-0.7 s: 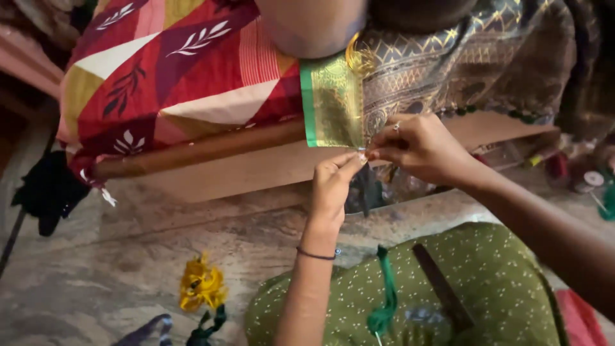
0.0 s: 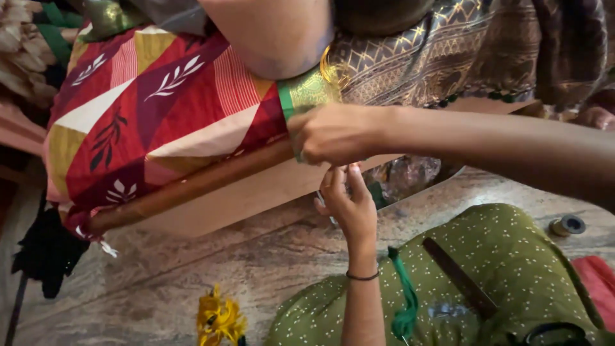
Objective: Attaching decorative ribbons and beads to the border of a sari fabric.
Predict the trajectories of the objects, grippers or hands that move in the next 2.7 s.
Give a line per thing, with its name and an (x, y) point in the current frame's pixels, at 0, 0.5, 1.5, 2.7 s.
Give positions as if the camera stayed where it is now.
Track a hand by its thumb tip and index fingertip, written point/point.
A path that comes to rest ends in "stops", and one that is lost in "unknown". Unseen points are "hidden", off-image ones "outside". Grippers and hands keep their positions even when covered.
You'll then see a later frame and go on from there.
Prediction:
small beaded thread tassel: (347, 167) (353, 160) (348, 162) (338, 156)
left hand: (358, 166)/(360, 165) (356, 167)/(359, 163) (350, 166)/(348, 164) (341, 163)/(343, 161)
right hand: (321, 155)/(325, 153) (368, 160)/(360, 152) (346, 161)/(339, 156) (352, 156)/(347, 155)

